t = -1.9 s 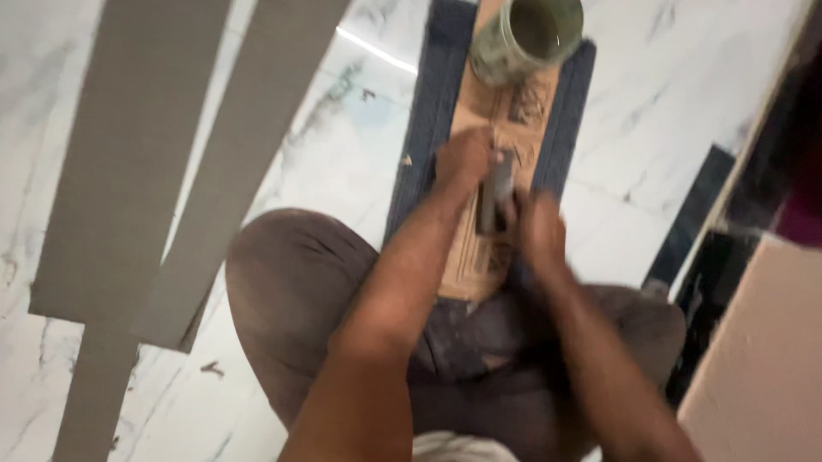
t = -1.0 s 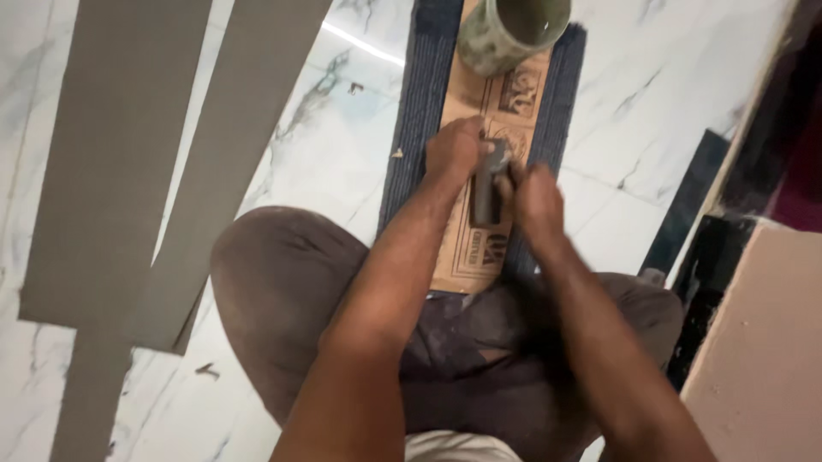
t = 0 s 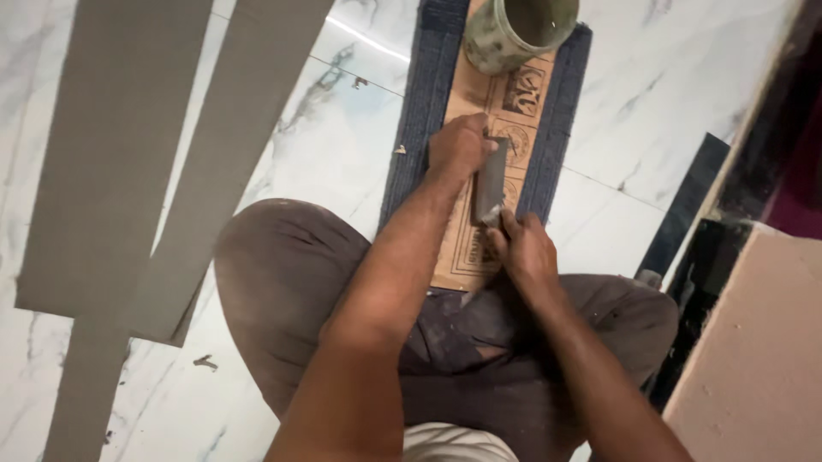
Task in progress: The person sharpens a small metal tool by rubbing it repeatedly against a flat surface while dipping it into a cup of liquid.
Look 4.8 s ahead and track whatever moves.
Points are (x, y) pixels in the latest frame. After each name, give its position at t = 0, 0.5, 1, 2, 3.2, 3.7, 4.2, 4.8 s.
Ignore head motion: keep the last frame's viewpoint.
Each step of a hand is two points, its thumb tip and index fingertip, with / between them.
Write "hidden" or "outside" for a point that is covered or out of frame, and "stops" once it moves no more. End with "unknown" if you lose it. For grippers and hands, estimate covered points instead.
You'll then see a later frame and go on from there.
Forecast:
flat metal plane blade: (501, 222) (500, 219) (512, 165) (505, 202) (504, 195) (497, 220) (546, 187) (560, 196)
left hand: (493, 146)/(484, 128) (492, 148)/(482, 136) (493, 147)/(486, 132) (494, 142)/(482, 129) (493, 142)/(482, 124) (492, 140)/(479, 125) (516, 128)/(501, 137) (544, 193)/(534, 187)
right hand: (494, 224)/(506, 205) (493, 216)/(507, 193) (501, 186)/(513, 173) (500, 207)/(513, 193) (497, 202)/(508, 187) (489, 218)/(503, 200) (531, 193)/(566, 165) (541, 206)/(584, 179)

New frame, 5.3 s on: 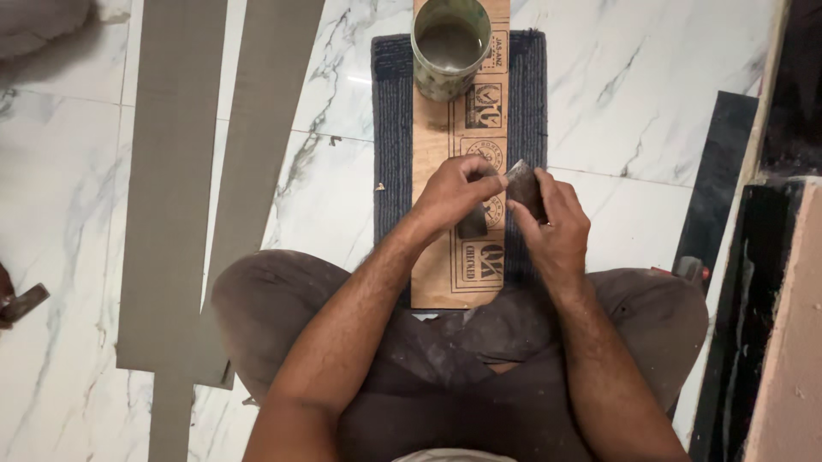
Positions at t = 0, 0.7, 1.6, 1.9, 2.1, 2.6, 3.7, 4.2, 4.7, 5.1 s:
flat metal plane blade: (524, 187) (517, 190) (508, 193) (507, 198) (506, 196) (514, 132) (514, 201) (496, 189) (495, 200) (496, 188)
left hand: (503, 182)/(498, 188) (504, 172)/(486, 191) (506, 164)/(473, 196) (481, 135)/(478, 192) (480, 133)/(478, 190) (409, 86)/(433, 94) (459, 103)/(458, 107) (469, 139)/(462, 136) (475, 150)/(468, 136) (471, 147)/(463, 133)
right hand: (510, 203)/(539, 167) (504, 207)/(530, 171) (499, 210)/(526, 174) (498, 213)/(525, 177) (495, 211)/(523, 175) (520, 142)/(530, 112) (524, 196)/(527, 190) (492, 203)/(501, 175) (489, 206)/(497, 184) (489, 195)/(499, 177)

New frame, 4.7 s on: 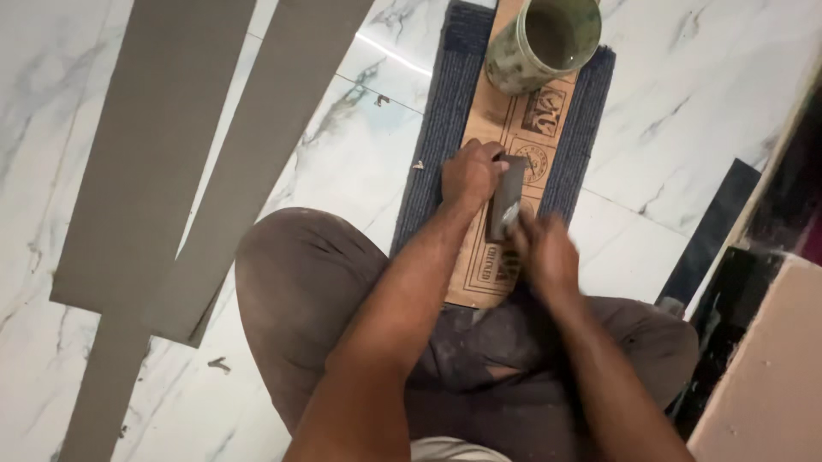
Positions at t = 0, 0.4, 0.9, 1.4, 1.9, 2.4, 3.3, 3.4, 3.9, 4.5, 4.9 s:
flat metal plane blade: (518, 221) (520, 208) (529, 185) (519, 204) (513, 233) (519, 210) (526, 178) (520, 199) (513, 230) (521, 189) (524, 173)
right hand: (511, 225)/(522, 204) (513, 214)/(525, 198) (521, 200)/(532, 182) (514, 213)/(526, 201) (508, 233)/(519, 214) (514, 215)/(525, 199) (518, 197)/(530, 187) (514, 210)/(525, 198) (510, 227)/(520, 207) (514, 210)/(525, 193) (515, 193)/(527, 186)

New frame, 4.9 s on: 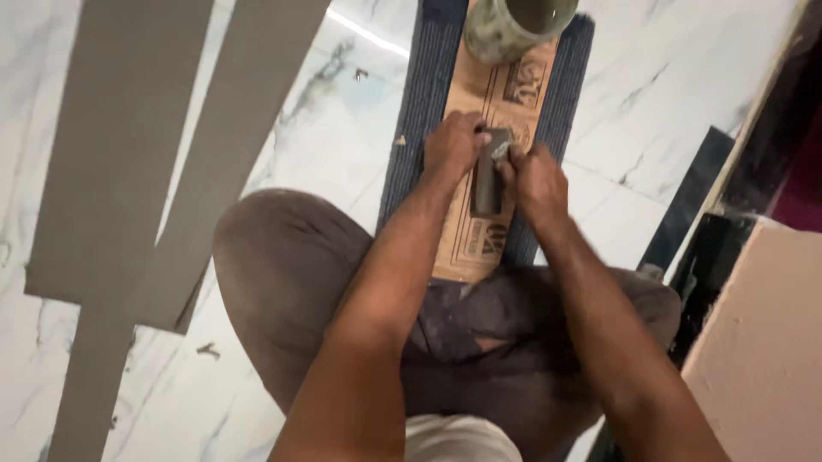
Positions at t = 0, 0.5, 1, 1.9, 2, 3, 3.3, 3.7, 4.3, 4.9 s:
flat metal plane blade: (507, 157) (501, 176) (495, 210) (502, 187) (511, 156) (492, 200) (498, 161) (494, 179) (572, 163) (610, 228)
grey rectangular sharpening stone: (491, 173) (491, 173) (491, 173) (491, 173) (491, 173) (491, 173) (491, 173) (491, 173) (491, 173) (532, 199)
left hand: (486, 135)/(479, 122) (486, 134)/(479, 120) (488, 131)/(481, 117) (489, 130)/(481, 116) (489, 128)/(481, 116) (485, 123)/(477, 110) (484, 122)/(477, 105) (487, 122)/(478, 107) (485, 126)/(483, 109) (479, 177)/(503, 163)
right hand: (499, 176)/(510, 170) (497, 183)/(509, 172) (491, 210)/(502, 195) (493, 193)/(504, 180) (500, 172)/(513, 161) (485, 202)/(497, 183) (492, 175)/(505, 164) (488, 189)/(502, 175) (580, 166)/(569, 153) (647, 227)/(602, 223)

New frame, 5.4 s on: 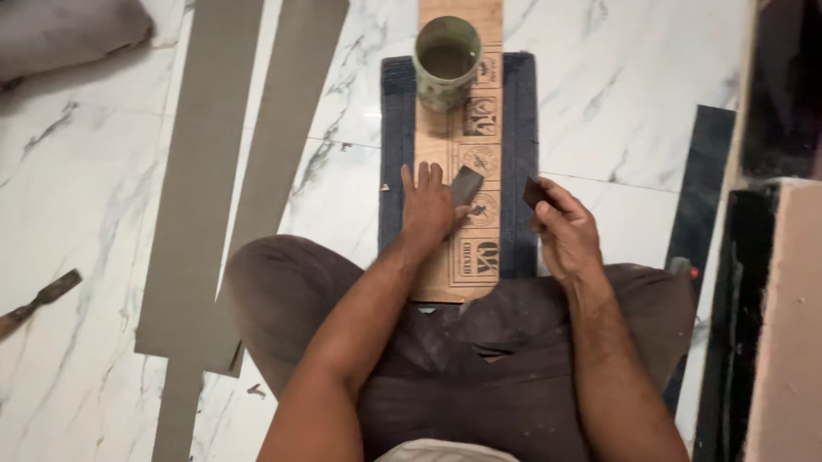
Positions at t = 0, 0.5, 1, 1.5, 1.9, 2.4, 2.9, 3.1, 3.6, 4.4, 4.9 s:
flat metal plane blade: (536, 195) (466, 43) (433, 42) (453, 192) (450, 205) hidden hidden hidden hidden (456, 221) hidden
grey rectangular sharpening stone: (460, 195) (434, 193) (400, 174) (320, 162) stops
left hand: (469, 215)/(440, 191) (445, 230)/(432, 222) (433, 203)/(431, 206) (406, 129)/(385, 132) (401, 121)/(381, 124) (401, 128)/(384, 131) (397, 123)/(383, 128) (398, 127)/(385, 131) stops
right hand: (541, 205)/(538, 183) (473, 45)/(475, 28) (446, 33)/(446, 23) (453, 203)/(459, 186) (445, 209)/(452, 190) (455, 193)/(467, 185) (454, 200)/(466, 193) (457, 184)/(467, 179) (454, 188)/(465, 190) (454, 215)/(463, 205) (463, 184)/(475, 177)

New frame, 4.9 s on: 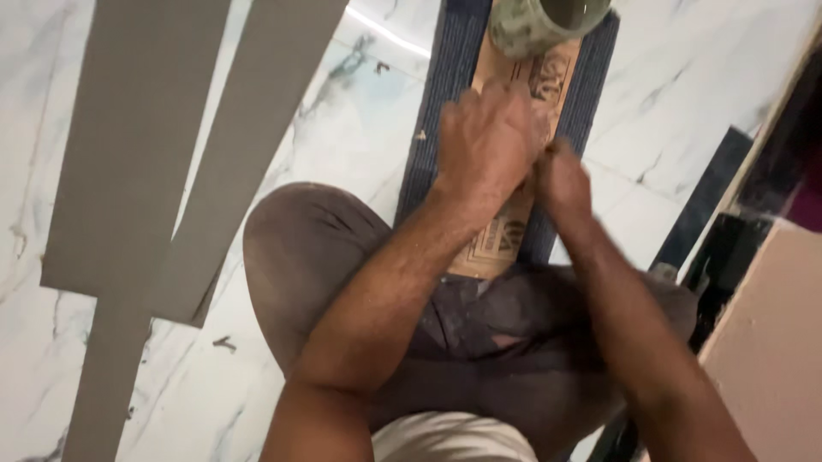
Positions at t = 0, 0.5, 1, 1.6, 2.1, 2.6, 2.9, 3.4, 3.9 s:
flat metal plane blade: hidden hidden hidden (514, 201) (542, 165) (578, 119) (606, 197) (593, 212) (590, 213)
left hand: (549, 118)/(518, 109) (544, 118)/(516, 105) (541, 120)/(513, 110) (547, 117)/(520, 108) (545, 123)/(522, 107) (546, 128)/(520, 114) (602, 202)/(579, 159) (607, 215)/(608, 199) (607, 217)/(608, 198)
right hand: (529, 174)/(542, 168) (523, 186)/(534, 186) (521, 184)/(532, 183) (506, 215)/(515, 200) (528, 166)/(541, 165) (579, 134)/(578, 119) (637, 202)/(598, 186) (615, 215)/(572, 207) (610, 214)/(572, 206)

